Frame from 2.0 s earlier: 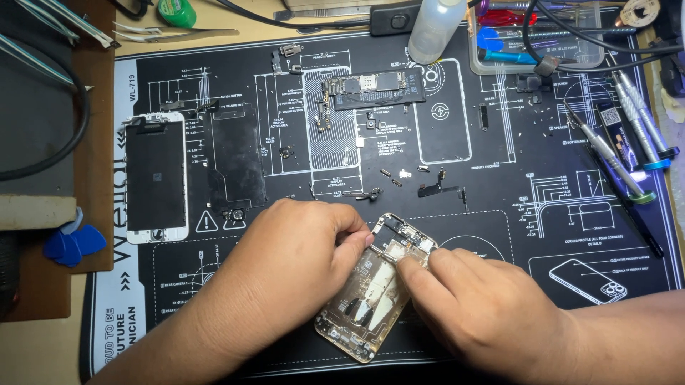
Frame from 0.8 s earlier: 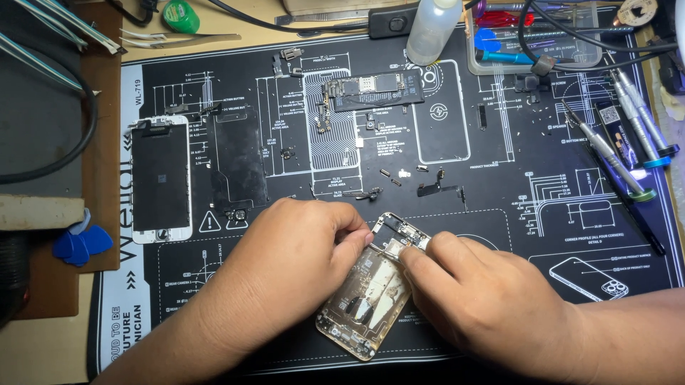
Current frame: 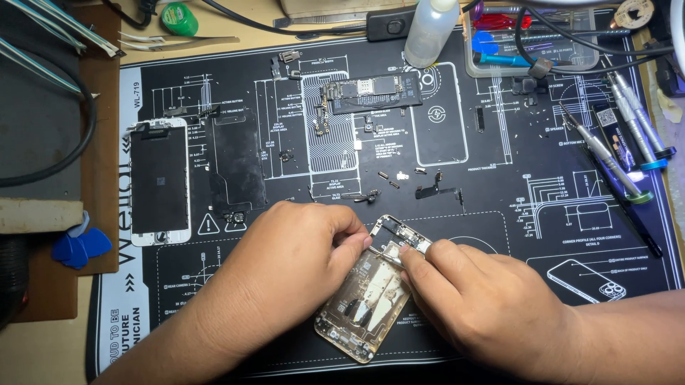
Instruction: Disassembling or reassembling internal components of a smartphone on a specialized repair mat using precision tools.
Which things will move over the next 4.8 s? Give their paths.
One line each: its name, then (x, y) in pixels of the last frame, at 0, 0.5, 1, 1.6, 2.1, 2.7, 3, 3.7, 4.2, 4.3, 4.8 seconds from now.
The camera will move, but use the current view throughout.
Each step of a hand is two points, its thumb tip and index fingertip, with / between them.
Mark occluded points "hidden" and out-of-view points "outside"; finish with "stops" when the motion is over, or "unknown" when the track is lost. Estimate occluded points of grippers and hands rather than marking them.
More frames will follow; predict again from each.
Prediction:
silver screwdriver with red cap: (389, 258) (387, 258) (388, 257) (397, 256) (415, 211) (495, 182) (505, 180) (500, 179) (503, 182) (505, 181) (403, 263)
left hand: (364, 238)/(359, 247) (363, 238)/(360, 248) (362, 238)/(360, 247) (361, 238)/(359, 247) (361, 239)/(359, 248) (361, 238)/(359, 249) (361, 239)/(359, 249) (361, 238)/(359, 249) (360, 239)/(359, 251) (360, 239)/(358, 251) (356, 258)/(358, 254)
right hand: (412, 275)/(408, 249) (421, 270)/(404, 250) (426, 269)/(407, 250) (437, 276)/(416, 249) (468, 254)/(424, 208) (542, 242)/(516, 175) (542, 235)/(526, 175) (545, 244)/(513, 170) (542, 243)/(515, 169) (536, 239)/(519, 168) (459, 306)/(417, 251)

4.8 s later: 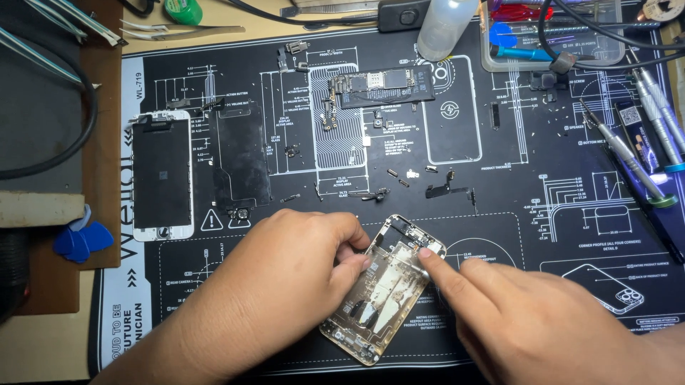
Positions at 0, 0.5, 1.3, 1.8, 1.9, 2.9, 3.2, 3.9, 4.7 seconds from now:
silver screwdriver with red cap: (410, 265) (384, 276) (381, 273) (377, 274) (376, 275) (382, 277) stops
left hand: (362, 260)/(364, 255) (347, 261)/(353, 269) (346, 262)/(350, 275) (343, 265)/(346, 280) (344, 264)/(349, 279) stops
right hand: (467, 311)/(425, 254) (451, 323)/(396, 265) (442, 314)/(392, 259) (421, 296)/(387, 266) (415, 297)/(385, 268) (412, 297)/(405, 271) (415, 298)/(401, 274) (411, 296)/(403, 272) (417, 293)/(405, 273)

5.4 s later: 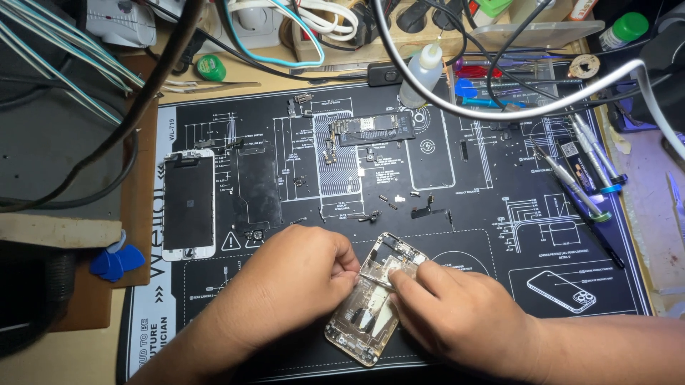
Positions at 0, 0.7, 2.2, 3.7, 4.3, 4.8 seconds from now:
silver screwdriver with red cap: (380, 282) (380, 282) (474, 200) (382, 128) (384, 130) (461, 161)
left hand: (348, 274)/(351, 284) (347, 274)/(350, 284) (342, 284)/(349, 286) (328, 294)/(349, 287) (329, 292)/(347, 287) (343, 282)/(348, 289)
right hand: (399, 294)/(397, 278) (403, 291)/(397, 278) (514, 247)/(485, 198) (410, 158)/(390, 122) (414, 159)/(394, 124) (497, 198)/(470, 157)

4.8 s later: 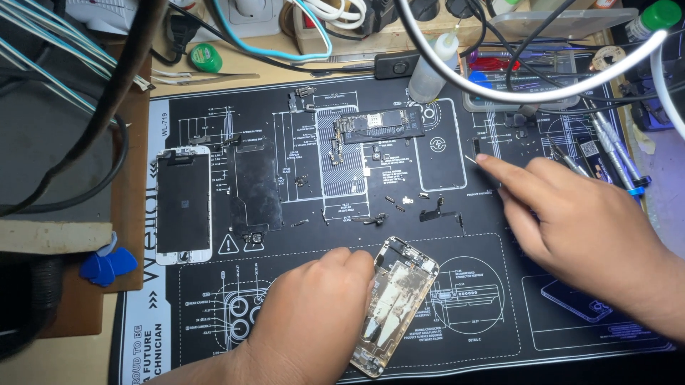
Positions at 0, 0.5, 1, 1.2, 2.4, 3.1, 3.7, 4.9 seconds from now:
silver screwdriver with red cap: (473, 161) (496, 186) (495, 192) (492, 192) (495, 240) (480, 257) (469, 259) (452, 248)
left hand: (347, 287)/(352, 295) (349, 285)/(351, 295) (360, 282)/(351, 293) (365, 281)/(353, 291) (348, 296)/(367, 283) (354, 298)/(355, 304) (347, 303)/(362, 300) (357, 294)/(369, 298)
right hand: (511, 201)/(483, 157) (537, 222)/(508, 182) (537, 227)/(504, 185) (537, 232)/(500, 185) (489, 264)/(450, 237) (464, 271)/(438, 269) (454, 271)/(427, 267) (449, 262)/(423, 262)

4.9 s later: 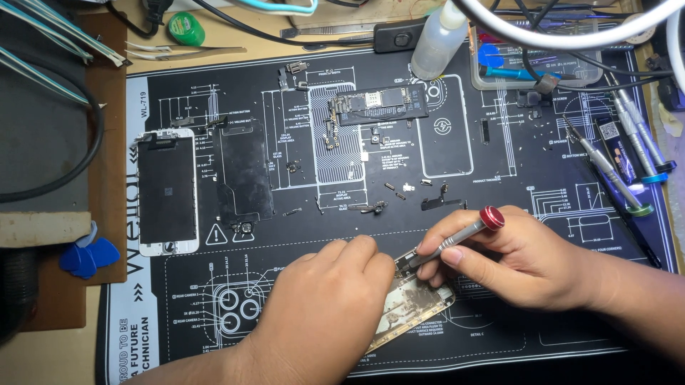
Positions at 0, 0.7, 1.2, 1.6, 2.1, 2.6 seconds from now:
silver screwdriver with red cap: (455, 238) (490, 357) (456, 378) (462, 377) (459, 364) (476, 358)
left hand: (353, 286)/(366, 291) (369, 275)/(357, 278) (473, 185)/(481, 186) (466, 173)/(483, 178) (462, 159)/(480, 169) (465, 176)/(470, 186)
right hand: (451, 254)/(423, 254) (491, 375)/(495, 363) outside/(465, 371) outside/(472, 374) outside/(461, 377) (483, 381)/(484, 371)

